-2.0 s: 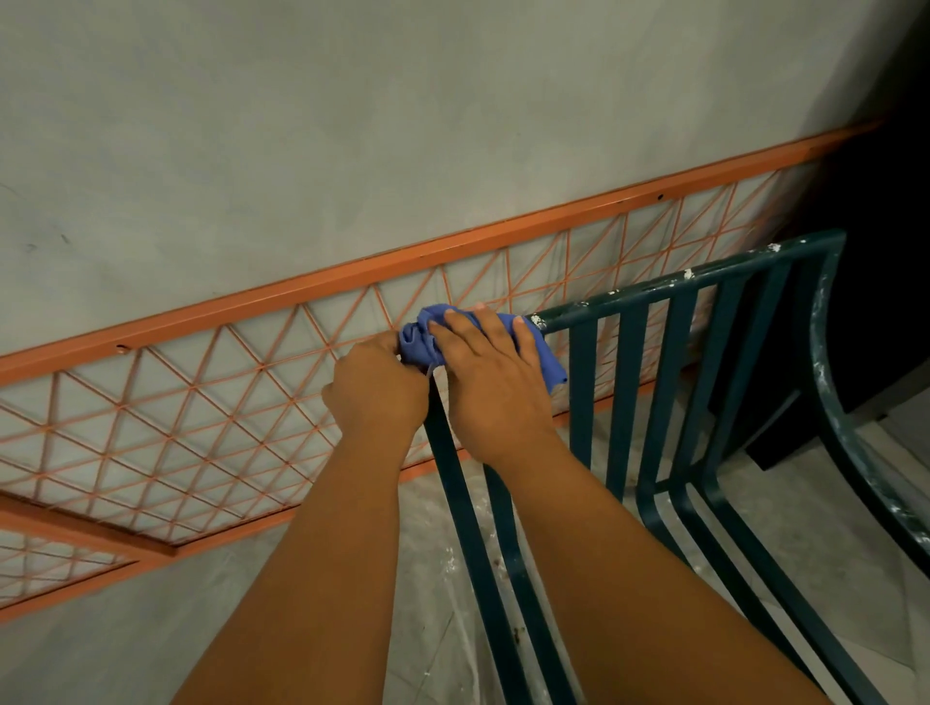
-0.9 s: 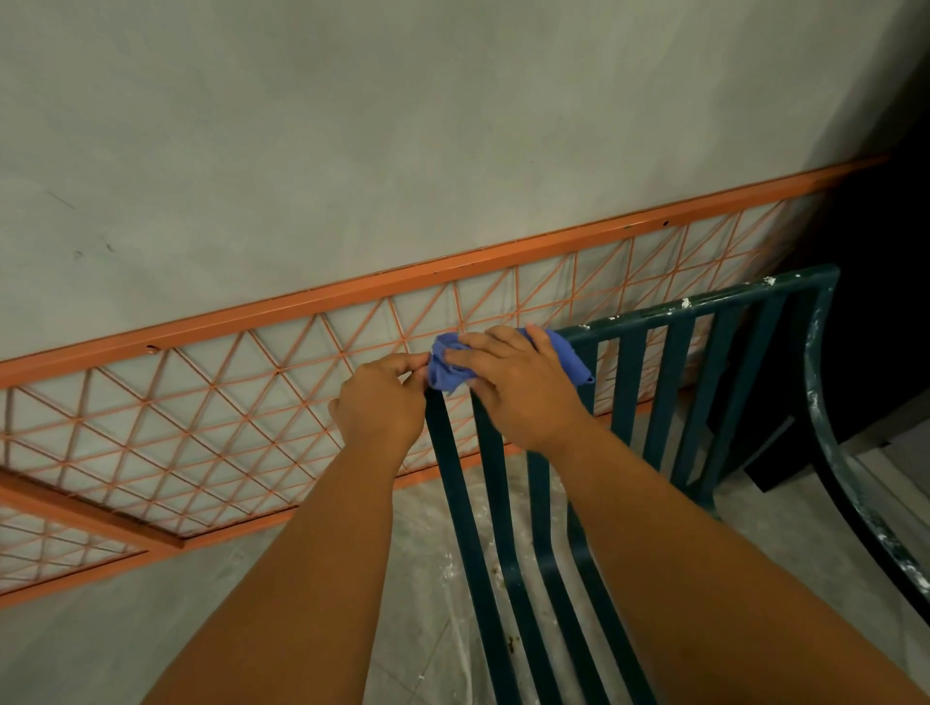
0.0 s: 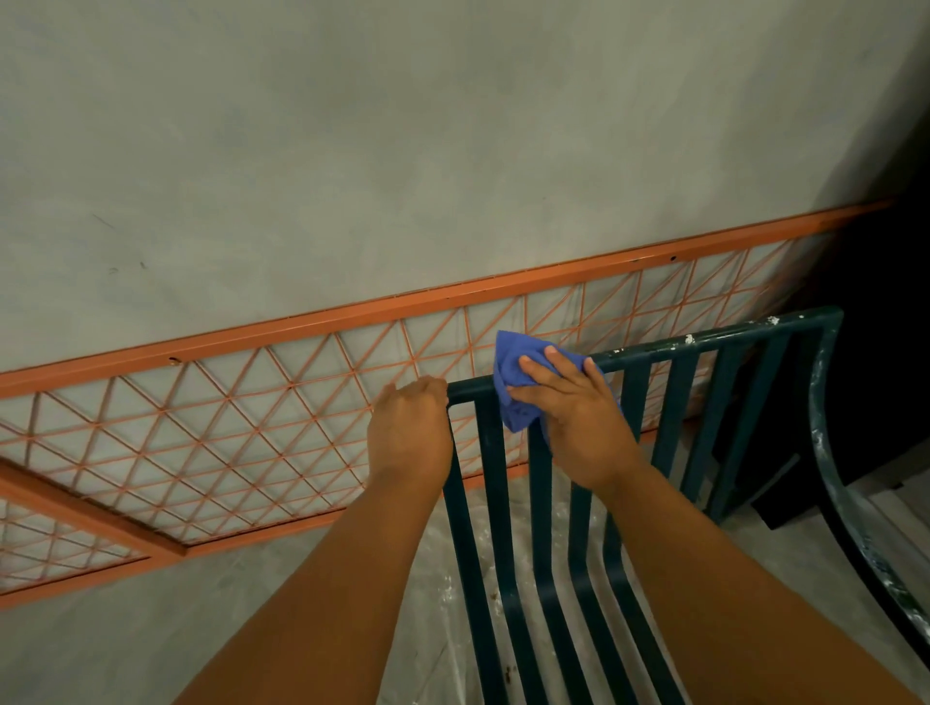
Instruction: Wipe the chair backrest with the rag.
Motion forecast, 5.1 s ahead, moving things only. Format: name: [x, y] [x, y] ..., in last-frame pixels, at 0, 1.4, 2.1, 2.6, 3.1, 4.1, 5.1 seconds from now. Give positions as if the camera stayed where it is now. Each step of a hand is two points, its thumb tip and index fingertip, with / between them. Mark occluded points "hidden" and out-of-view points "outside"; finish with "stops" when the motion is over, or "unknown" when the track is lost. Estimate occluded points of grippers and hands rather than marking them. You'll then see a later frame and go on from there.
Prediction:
blue cleaning rag: [532, 375] [503, 469] [501, 392] [523, 383] [539, 379] [565, 362] [588, 362]
left hand: [423, 406]/[436, 393] [414, 410]/[435, 397] [421, 404]/[436, 406] [422, 398]/[436, 403] [421, 405]/[438, 401] [431, 398]/[436, 390] [517, 376]/[505, 374]
right hand: [552, 409]/[512, 378] [508, 465]/[495, 442] [480, 400]/[460, 370] [453, 372]/[486, 385] [479, 377]/[462, 375] [593, 379]/[559, 343] [617, 387]/[581, 349]

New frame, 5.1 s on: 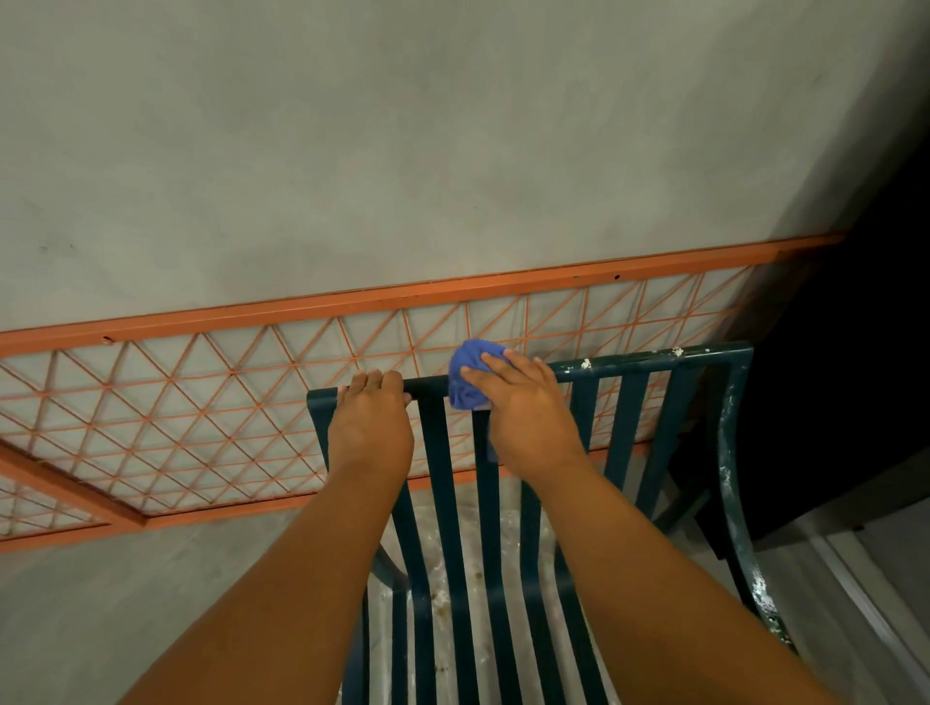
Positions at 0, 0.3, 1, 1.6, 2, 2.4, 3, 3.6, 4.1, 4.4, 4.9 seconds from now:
blue cleaning rag: [480, 378] [477, 380] [505, 380] [580, 336] [573, 377] [570, 379] [579, 394] [547, 400] [532, 419] [521, 425] [542, 347]
left hand: [400, 387]/[394, 383] [397, 389]/[390, 387] [399, 388]/[391, 385] [481, 375]/[488, 368] stops
right hand: [505, 406]/[474, 364] [470, 412]/[431, 372] [499, 405]/[469, 369] [588, 341]/[582, 308] [531, 391]/[514, 359] [530, 388]/[522, 358] [535, 352]/[551, 383] [529, 418]/[524, 389] [530, 424]/[530, 403] [528, 407]/[532, 392] [538, 364]/[542, 338]

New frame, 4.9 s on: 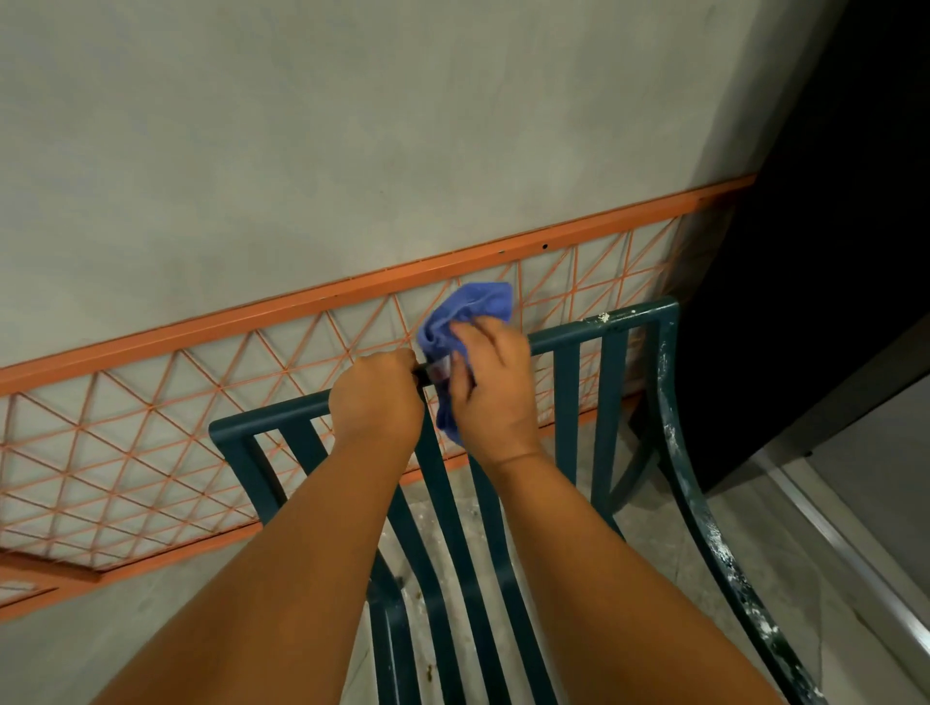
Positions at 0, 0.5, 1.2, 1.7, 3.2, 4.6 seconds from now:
blue cleaning rag: [461, 334] [489, 394] [429, 365] [423, 348] [625, 340] [551, 316]
left hand: [397, 374]/[409, 367] [399, 373]/[410, 363] [397, 371]/[407, 369] [394, 370]/[380, 342] [510, 340]/[514, 337] [504, 339]/[510, 341]
right hand: [458, 353]/[459, 324] [453, 334]/[472, 354] [431, 367]/[426, 356] [426, 388]/[417, 360] [672, 313]/[677, 285] [541, 347]/[540, 326]

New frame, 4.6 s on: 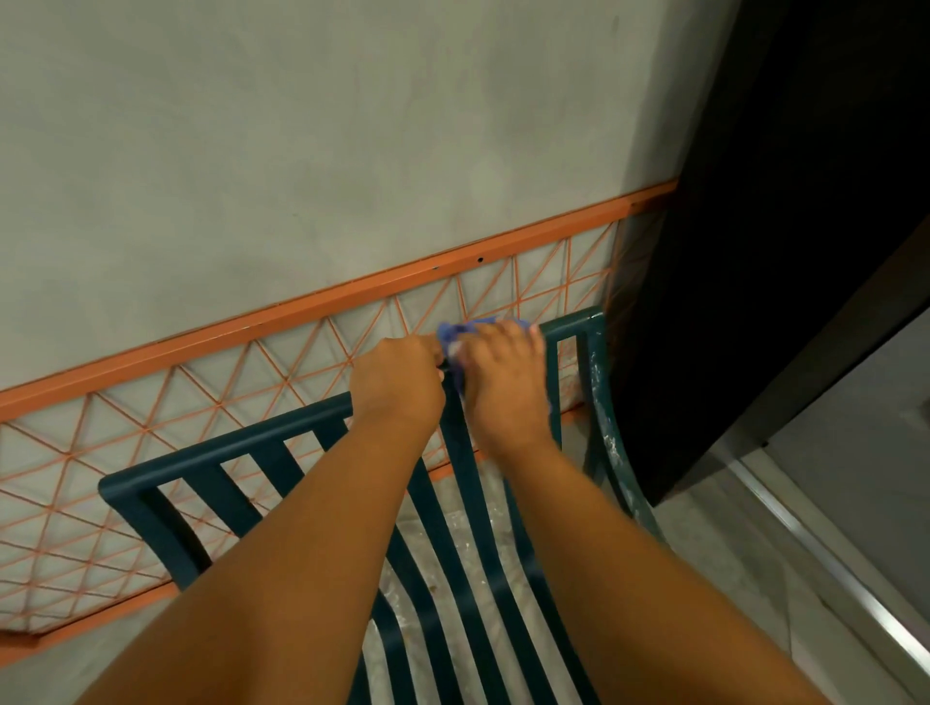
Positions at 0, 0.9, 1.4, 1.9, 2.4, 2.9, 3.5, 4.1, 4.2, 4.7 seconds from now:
blue cleaning rag: [477, 334] [508, 413] [506, 334] [546, 368] [512, 321] [587, 301] [573, 341] [575, 372] [579, 367] [575, 386]
left hand: [425, 362]/[433, 363] [426, 365]/[436, 360] [428, 362]/[433, 360] [427, 362]/[435, 360] [426, 363]/[433, 361] [536, 340]/[529, 308] [545, 340]/[538, 292] stops
right hand: [468, 367]/[467, 345] [507, 418]/[503, 392] [480, 348]/[490, 325] [498, 317]/[525, 330] [512, 360]/[512, 331] [575, 309]/[570, 283] [588, 315]/[588, 293] [597, 333]/[595, 315] [580, 353]/[605, 318] [577, 360]/[592, 354]

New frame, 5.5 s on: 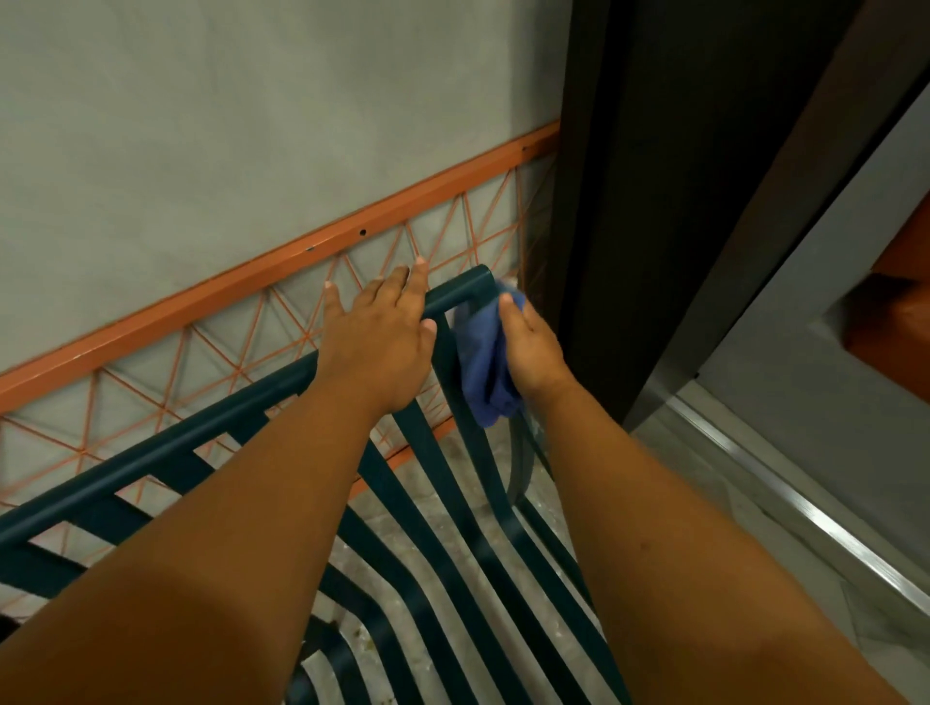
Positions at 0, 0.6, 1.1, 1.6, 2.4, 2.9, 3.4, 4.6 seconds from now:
blue cleaning rag: [487, 355] [520, 351] [521, 348] [523, 438] [528, 439] [492, 326] [533, 417] [549, 466]
left hand: [428, 312]/[417, 252] [430, 313]/[419, 252] [428, 314]/[418, 253] [429, 314]/[419, 255] [427, 314]/[419, 255] [427, 314]/[418, 253] [431, 313]/[422, 252] [520, 431]/[553, 380]
right hand: [502, 296]/[484, 305] [499, 386]/[531, 336] [499, 393]/[529, 336] [527, 407]/[538, 368] [534, 377]/[515, 383] [485, 373]/[470, 320] [523, 463]/[513, 436] [540, 463]/[566, 445]

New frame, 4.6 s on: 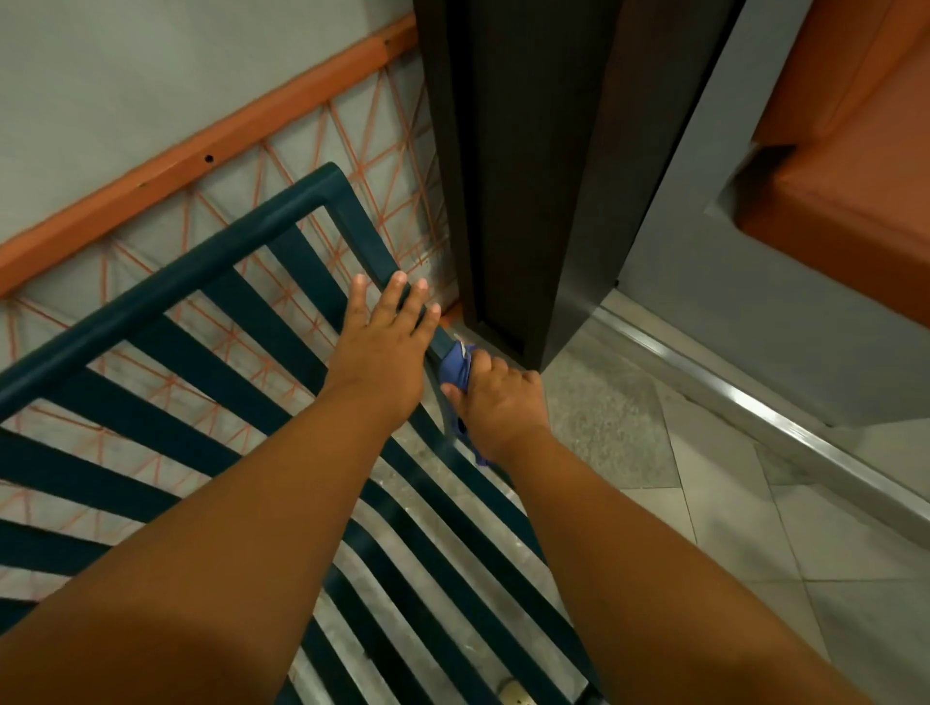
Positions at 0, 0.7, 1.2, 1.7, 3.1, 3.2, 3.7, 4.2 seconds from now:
blue cleaning rag: [459, 381] [489, 398] [520, 417] [515, 454] [551, 486] [554, 450] [602, 492] [635, 517]
left hand: [415, 346]/[441, 287] [415, 347]/[440, 289] [431, 410]/[464, 341] [435, 407]/[468, 345] [480, 466]/[523, 389] [475, 472]/[523, 389] [483, 472]/[524, 391] [491, 471]/[526, 392]
right hand: [447, 379]/[474, 357] [493, 430]/[506, 387] [525, 460]/[531, 404] [510, 411]/[524, 435] [544, 489]/[560, 448] [555, 499]/[558, 424] [592, 550]/[580, 475] [612, 552]/[623, 475]

